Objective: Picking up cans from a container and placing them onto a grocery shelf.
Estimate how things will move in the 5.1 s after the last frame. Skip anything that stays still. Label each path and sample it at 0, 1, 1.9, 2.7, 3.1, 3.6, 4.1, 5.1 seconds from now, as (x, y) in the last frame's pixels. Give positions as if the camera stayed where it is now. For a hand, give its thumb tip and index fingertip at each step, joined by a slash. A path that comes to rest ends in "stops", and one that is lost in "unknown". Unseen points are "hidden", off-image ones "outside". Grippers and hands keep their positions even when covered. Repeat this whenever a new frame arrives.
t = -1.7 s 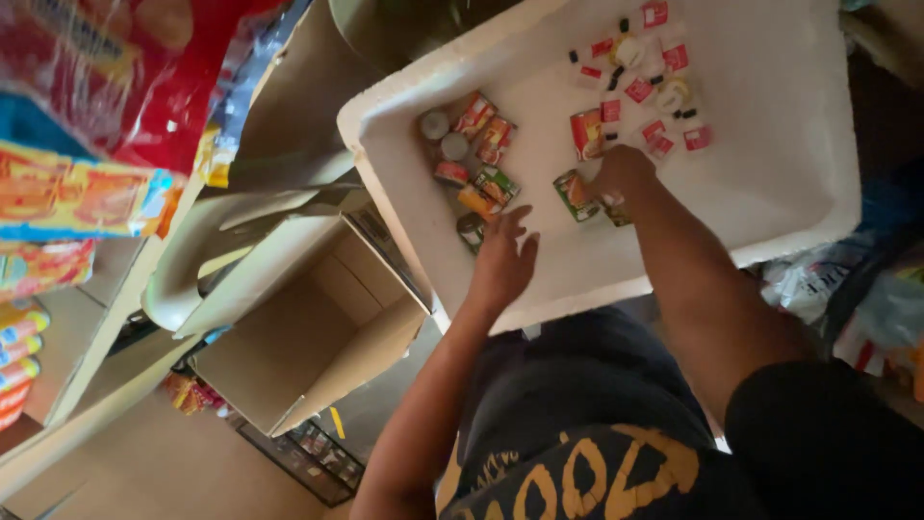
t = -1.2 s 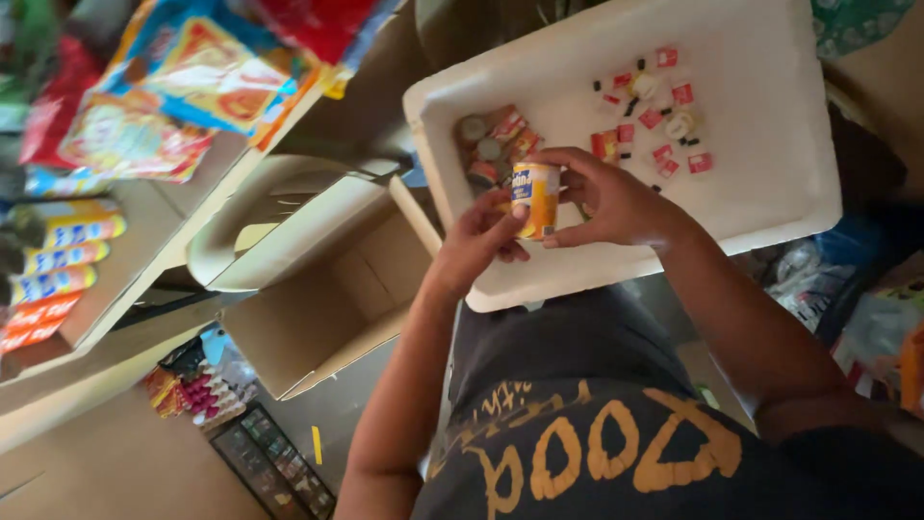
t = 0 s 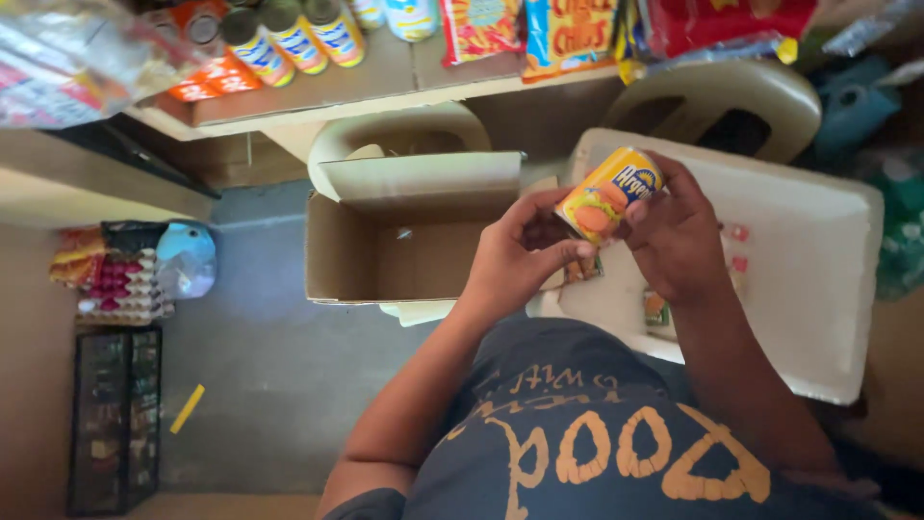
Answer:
yellow Argentina can: (609, 195) (557, 198) (560, 203) (536, 201) (498, 155) (453, 77) (451, 56) (434, 48)
left hand: (586, 249)/(575, 196) (545, 241)/(527, 186) (506, 227)/(524, 200) (525, 240)/(513, 181) (492, 188)/(474, 140) (451, 114)/(427, 69) (435, 97)/(411, 71) (475, 106)/(456, 77)
right hand: (636, 207)/(638, 161) (593, 199)/(580, 163) (587, 206)/(576, 153) (549, 225)/(552, 170) (503, 185)/(509, 130) (449, 98)/(463, 54) (447, 89)/(468, 58) (490, 99)/(511, 63)

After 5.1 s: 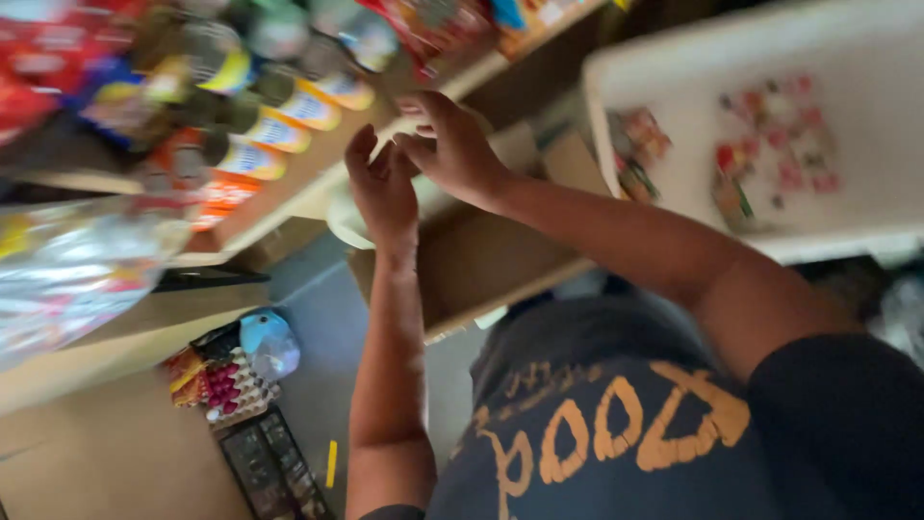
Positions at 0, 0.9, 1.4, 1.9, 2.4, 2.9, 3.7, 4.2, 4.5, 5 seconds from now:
green Fresca tuna can: (732, 199) (732, 199) (733, 191) (677, 176) (695, 165) (675, 211) (626, 270) (624, 275) (615, 281) (589, 312)
left hand: (399, 151)/(370, 133) (655, 222)/(654, 212) (648, 252)/(642, 247) (647, 198)/(626, 176) (643, 207)/(627, 176) (620, 231)/(606, 183) (596, 256)/(570, 209) (596, 254)/(575, 223) (562, 239)/(567, 233) (609, 280)/(565, 216)
right hand: (405, 141)/(408, 102) (714, 210)/(717, 205) (678, 218)/(683, 214) (649, 225)/(642, 219) (684, 189)/(680, 141) (686, 179)/(681, 139) (651, 206)/(648, 160) (645, 202)/(641, 166) (640, 206)/(632, 169) (615, 207)/(589, 192)

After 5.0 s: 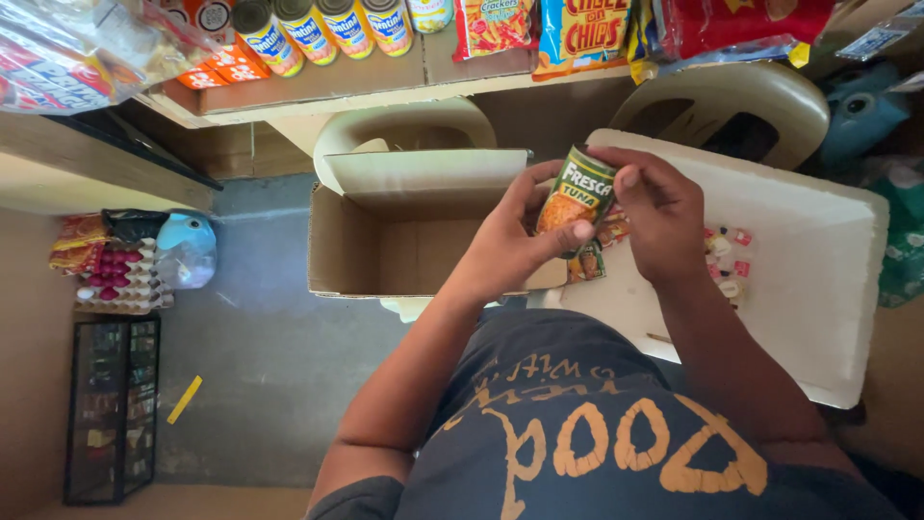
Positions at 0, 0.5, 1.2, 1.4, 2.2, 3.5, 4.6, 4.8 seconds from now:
green Fresca tuna can: (576, 196) (542, 183) (538, 185) (537, 185) (523, 180) (479, 31) (421, 11) (421, 11)
left hand: (586, 228)/(570, 167) (563, 214)/(534, 153) (549, 213)/(522, 153) (548, 214)/(523, 154) (532, 209)/(504, 154) (479, 69)/(459, 60) (597, 142)/(591, 128) (640, 186)/(641, 173)
right hand: (619, 171)/(600, 152) (560, 199)/(564, 149) (539, 220)/(552, 165) (538, 221)/(551, 167) (526, 215)/(529, 159) (492, 52)/(485, 25) (720, 231)/(722, 224) (669, 251)/(671, 244)

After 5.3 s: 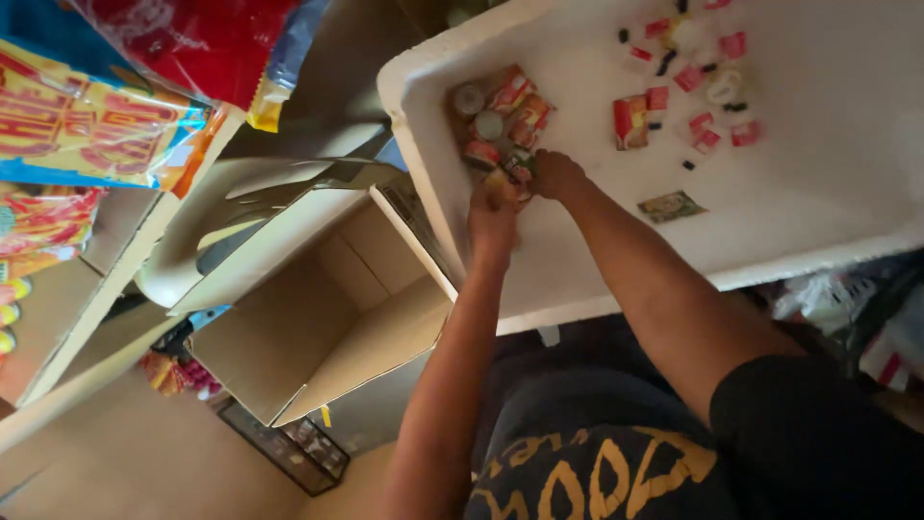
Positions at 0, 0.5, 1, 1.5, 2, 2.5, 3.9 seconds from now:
green Fresca tuna can: (518, 165) (540, 185) (469, 237) (436, 343) (449, 362) (471, 357) (472, 414)
left hand: (512, 203)/(506, 187) (511, 205)/(503, 196) (460, 263)/(445, 201) (434, 369)/(404, 302) (430, 389)/(411, 318) (443, 379)/(432, 309) (450, 411)/(421, 344)
right hand: (529, 190)/(543, 170) (544, 199)/(561, 195) (512, 237)/(480, 199) (489, 308)/(449, 295) (501, 329)/(467, 304) (528, 317)/(493, 304) (512, 389)/(459, 331)

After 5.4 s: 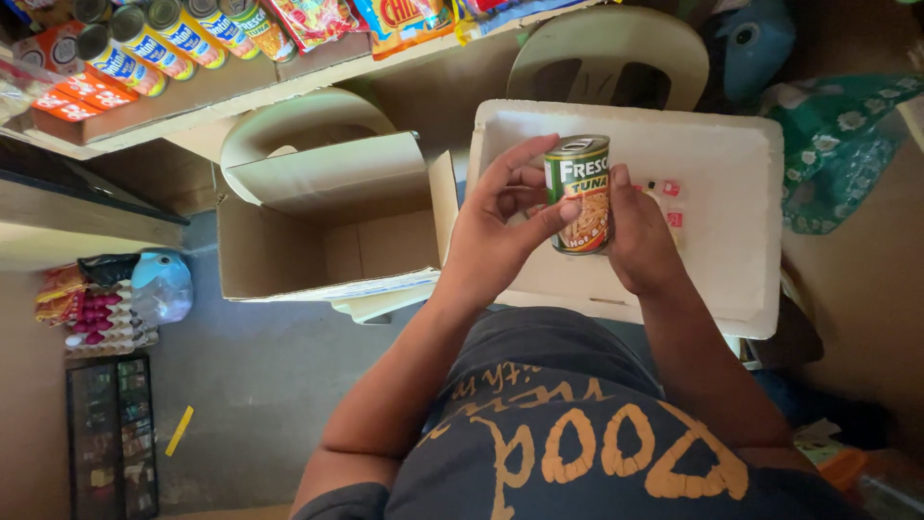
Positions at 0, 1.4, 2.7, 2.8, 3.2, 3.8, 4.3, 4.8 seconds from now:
green Fresca tuna can: (579, 195) (385, 132) (298, 49) (295, 46) (298, 43) (308, 31) stops
left hand: (576, 212)/(556, 140) (397, 166)/(375, 118) (316, 82)/(286, 43) (316, 79)/(282, 41) (325, 77)/(278, 45) (444, 129)/(410, 110) (543, 208)/(548, 194) (519, 240)/(514, 211)
right hand: (628, 170)/(571, 187) (401, 173)/(396, 130) (325, 92)/(331, 65) (332, 96)/(336, 68) (403, 116)/(405, 92) (554, 142)/(557, 129) (538, 224)/(539, 219) (507, 249)/(500, 238)

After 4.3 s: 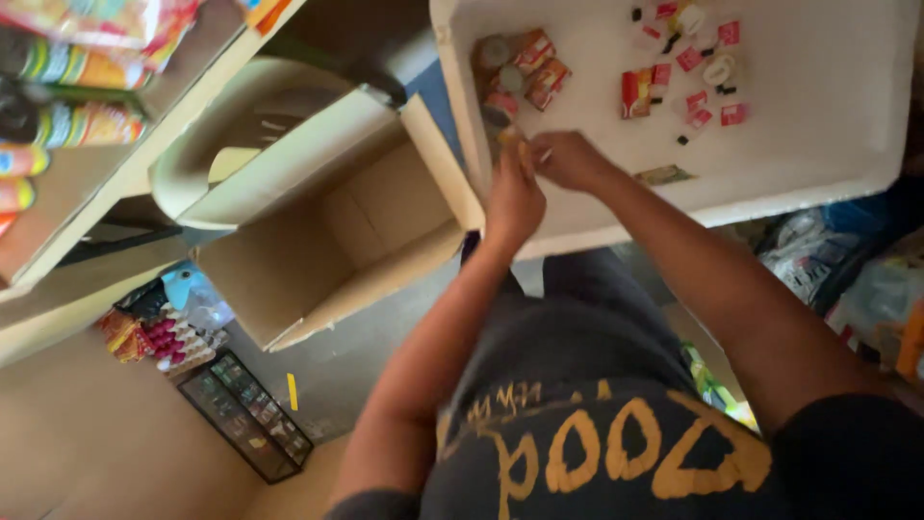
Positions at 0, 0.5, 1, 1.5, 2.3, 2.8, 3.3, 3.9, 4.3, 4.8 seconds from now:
green Fresca tuna can: (505, 208) (502, 188) (540, 160) (543, 186) (512, 289) (512, 303) (528, 337) (539, 344) (528, 350) (524, 357)
left hand: (525, 160)/(525, 138) (512, 196)/(493, 160) (538, 184)/(507, 147) (573, 227)/(551, 178) (565, 343)/(485, 208) (568, 360)/(453, 219) (587, 393)/(470, 266) (551, 418)/(484, 274) (560, 410)/(483, 284) (563, 408)/(480, 325)
right hand: (527, 166)/(526, 157) (504, 194)/(492, 183) (542, 167)/(537, 133) (582, 170)/(570, 118) (546, 301)/(530, 197) (551, 280)/(532, 195) (599, 257)/(565, 200) (624, 241)/(565, 179) (582, 318)/(540, 216) (559, 332)/(529, 222)

